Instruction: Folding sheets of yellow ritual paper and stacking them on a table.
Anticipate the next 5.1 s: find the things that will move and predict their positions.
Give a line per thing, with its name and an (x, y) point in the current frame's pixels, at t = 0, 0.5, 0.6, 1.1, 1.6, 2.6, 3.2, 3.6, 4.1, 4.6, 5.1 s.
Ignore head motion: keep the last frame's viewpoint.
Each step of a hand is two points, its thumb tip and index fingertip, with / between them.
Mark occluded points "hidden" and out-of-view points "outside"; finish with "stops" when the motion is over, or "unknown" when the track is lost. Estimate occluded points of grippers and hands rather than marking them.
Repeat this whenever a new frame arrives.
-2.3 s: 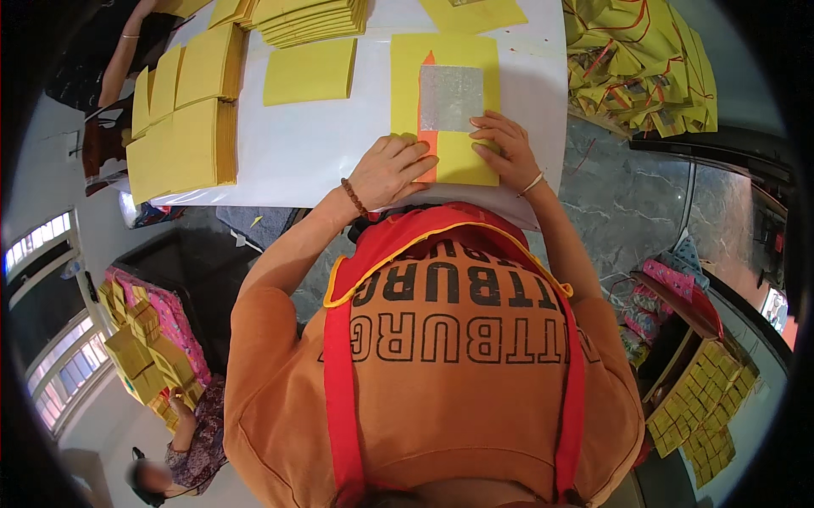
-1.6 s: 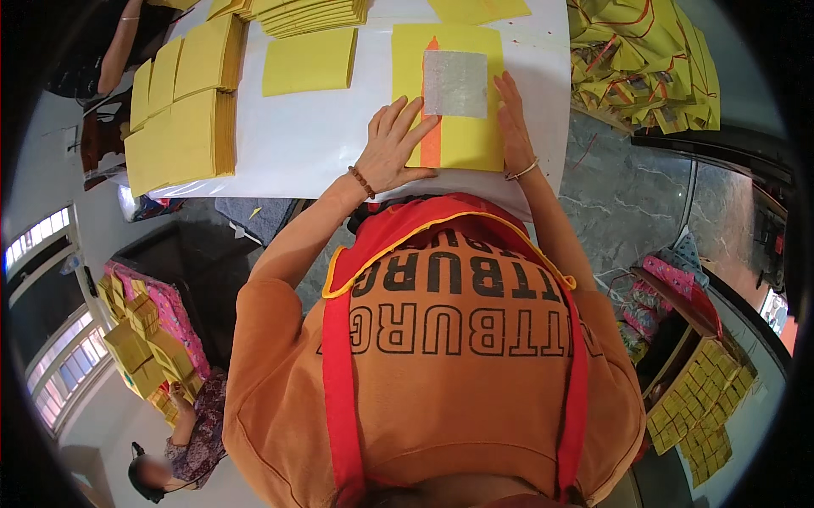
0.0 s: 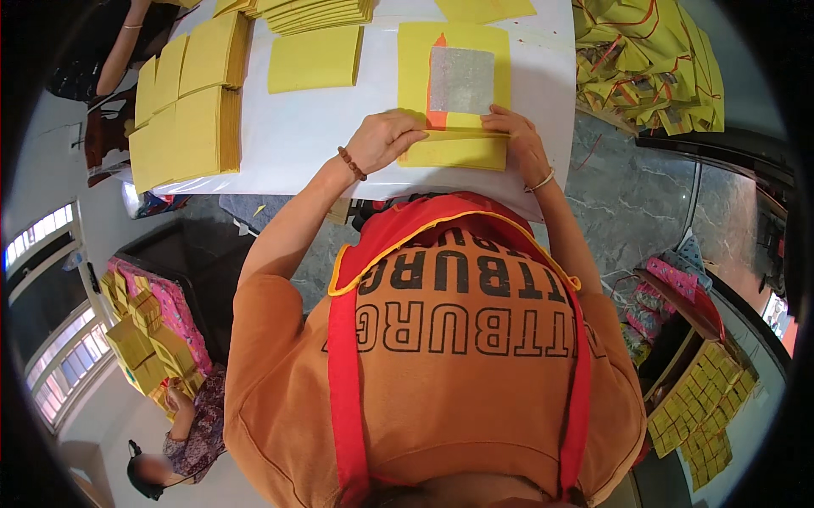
yellow ritual paper sheets with silver foil: (455, 91) (456, 89) (455, 89) (455, 88) (455, 89) (455, 86) (455, 101) (453, 112) (459, 100) (486, 70) (469, 85)
left hand: (421, 137)/(417, 132) (421, 119)/(421, 122) (420, 120)/(421, 123) (418, 121)/(430, 114) (419, 167)/(446, 138) (416, 135)/(407, 88) (399, 138)/(429, 121) (400, 155)/(425, 138) (410, 144)/(430, 123) (400, 84)/(386, 24) (393, 81)/(383, 21)
right hand: (498, 137)/(487, 127) (488, 136)/(493, 108) (488, 135)/(492, 108) (490, 131)/(491, 109) (493, 129)/(490, 114) (495, 128)/(489, 115) (493, 148)/(487, 129) (489, 155)/(479, 131) (533, 136)/(522, 114) (535, 137)/(541, 113) (517, 136)/(527, 103)

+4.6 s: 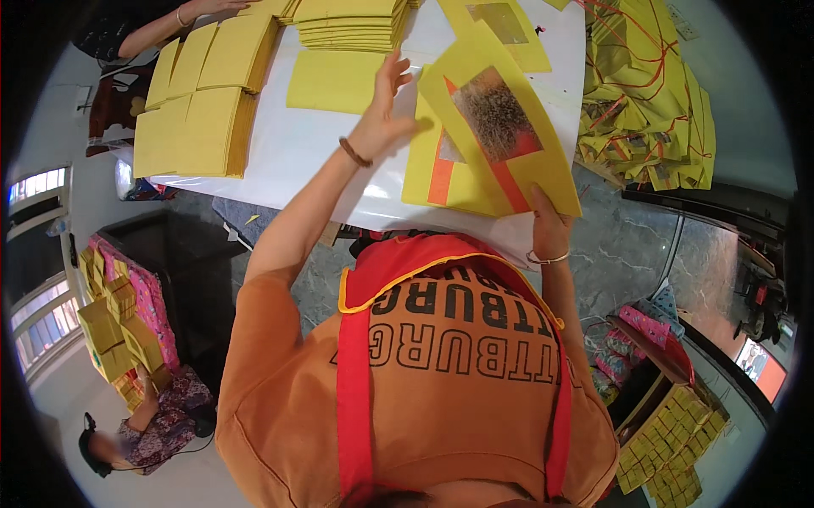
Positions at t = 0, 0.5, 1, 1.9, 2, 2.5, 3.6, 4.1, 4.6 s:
yellow ritual paper sheets with silver foil: (497, 122) (481, 134) (486, 129) (487, 142) (483, 145) (467, 158) (468, 132) stops
left hand: (418, 124)/(416, 63) (411, 119)/(412, 58) (422, 115)/(423, 70) (438, 175)/(469, 158) (431, 174)/(463, 159) (409, 175)/(443, 171) (426, 126)/(412, 137) (426, 125)/(413, 128) (427, 124)/(411, 105)
right hand: (532, 190)/(541, 168) (517, 188)/(531, 158) (515, 183)/(521, 160) (513, 177)/(505, 167) (509, 185)/(503, 172) (512, 192)/(517, 170) (502, 148)/(507, 152) (502, 147)/(520, 141) (500, 147)/(515, 142)

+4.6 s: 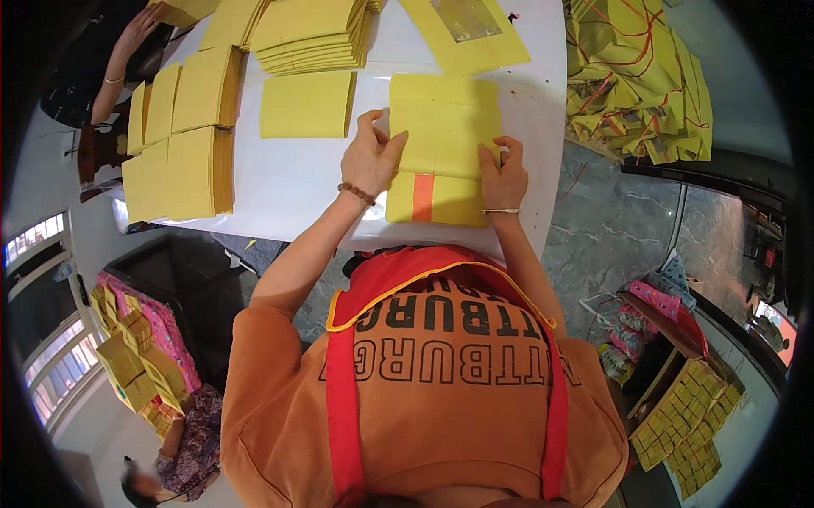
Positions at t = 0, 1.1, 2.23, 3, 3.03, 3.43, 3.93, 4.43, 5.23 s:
yellow ritual paper sheets with silver foil: (444, 140) (445, 139) (422, 136) (310, 106) (310, 106) (312, 108) (311, 108) (304, 109) (304, 109)
yellow ritual paper sheets with silver foil: (438, 199) (438, 199) (438, 199) (438, 199) (438, 199) (438, 199) (438, 199) (438, 199) (439, 165)
left hand: (404, 137)/(385, 118) (439, 146)/(447, 117) (403, 148)/(417, 119) (299, 132)/(314, 100) (301, 133)/(314, 100) (319, 133)/(315, 107) (319, 132)/(314, 103) (367, 158)/(378, 138) (410, 217)/(419, 195)
right hand: (483, 150)/(499, 142) (427, 182)/(443, 145) (534, 148)/(544, 120) (499, 166)/(496, 151) (499, 166)/(497, 151) (498, 168)/(497, 155) (495, 167)/(496, 153) (481, 177)/(480, 159) (481, 170)/(479, 154)

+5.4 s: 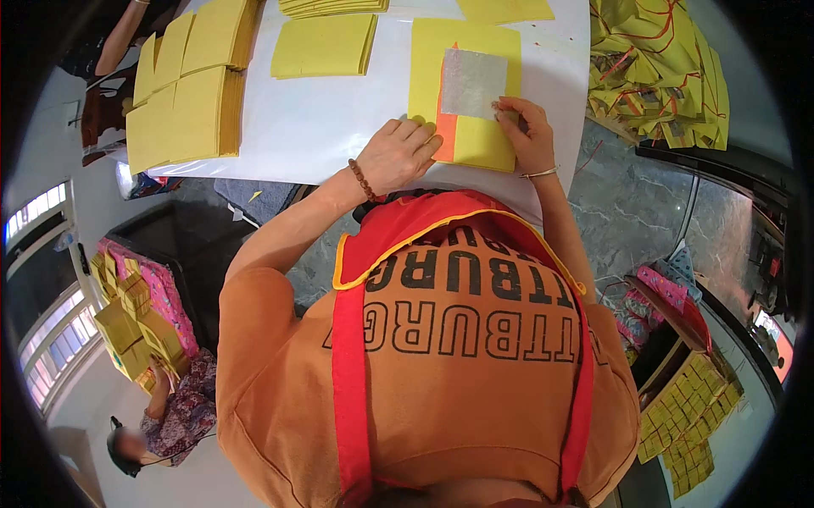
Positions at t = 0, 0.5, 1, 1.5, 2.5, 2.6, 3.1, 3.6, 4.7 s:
yellow ritual paper sheets with silver foil: (464, 94) (466, 84) (467, 78) (465, 84) (465, 91) (465, 90) (467, 85) (466, 102) (468, 79)
left hand: (427, 161)/(440, 139) (421, 120)/(422, 116) (419, 97)/(422, 100) (415, 114)/(418, 122) (423, 152)/(442, 128) (424, 139)/(432, 124) (422, 123)/(418, 72) (408, 118)/(438, 95) (428, 76)/(417, 84)
right hand: (503, 117)/(502, 102) (513, 118)/(509, 101) (500, 124)/(506, 101) (508, 131)/(508, 101) (506, 125)/(509, 100) (507, 129)/(508, 102) (506, 124)/(504, 113) (501, 130)/(504, 115) (503, 97)/(509, 93)

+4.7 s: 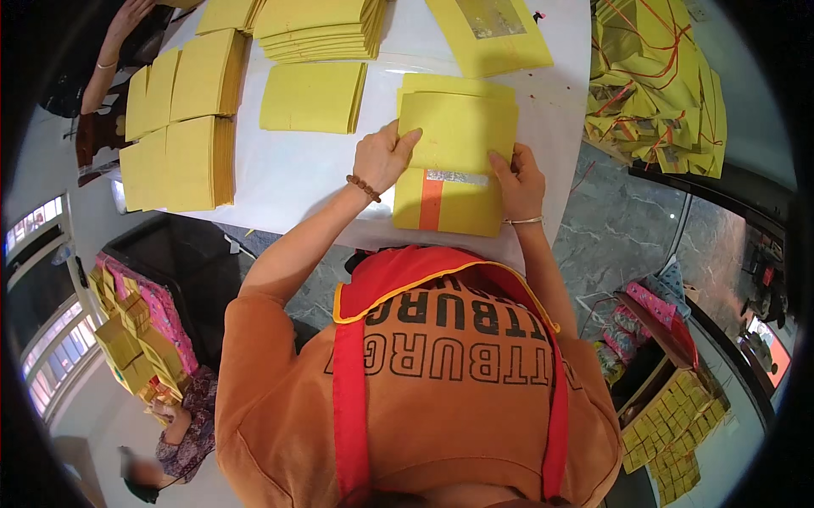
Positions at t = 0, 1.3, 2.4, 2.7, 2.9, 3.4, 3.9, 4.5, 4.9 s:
yellow ritual paper sheets with silver foil: (458, 132) (453, 128) (454, 131) (453, 130) (453, 130) (315, 101) (318, 95) (313, 95) (306, 100)
left hand: (418, 132)/(407, 137) (468, 153)/(470, 118) unknown
right hand: (492, 154)/(499, 147) (495, 142)/(510, 137) (456, 145)/(470, 109) (463, 137)/(482, 104) (473, 135)/(489, 98) (523, 153)/(538, 124) (507, 163)/(513, 140) (479, 183)/(477, 167) (477, 181)/(477, 166)

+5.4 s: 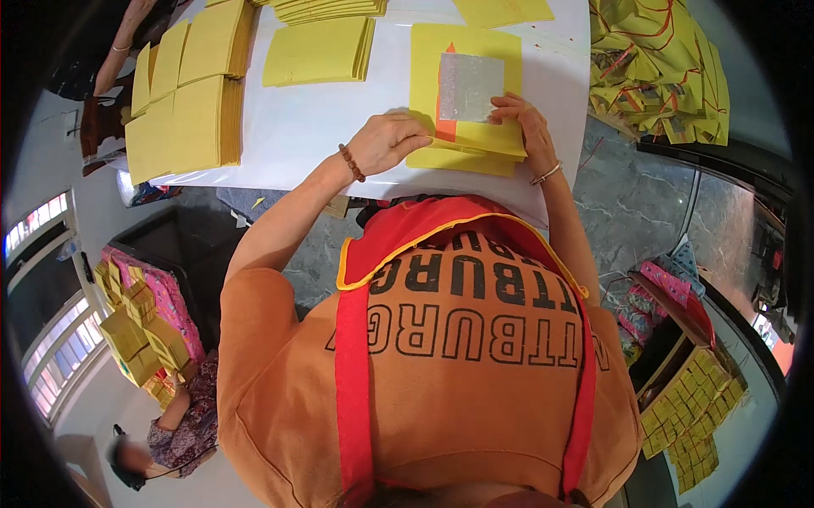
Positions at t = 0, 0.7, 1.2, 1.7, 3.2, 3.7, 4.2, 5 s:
left hand: (428, 144)/(419, 140) (419, 128)/(416, 132) (425, 162)/(445, 150) (423, 168)/(444, 144) (417, 149)/(418, 148) (417, 143)/(419, 139) (424, 137)/(418, 82) (434, 143)/(449, 116)
right hand: (523, 110)/(494, 117) (510, 122)/(496, 106) (496, 135)/(494, 116) (495, 137)/(494, 116) (511, 132)/(496, 108) (497, 143)/(493, 107) (497, 128)/(498, 104) (547, 130)/(538, 113)

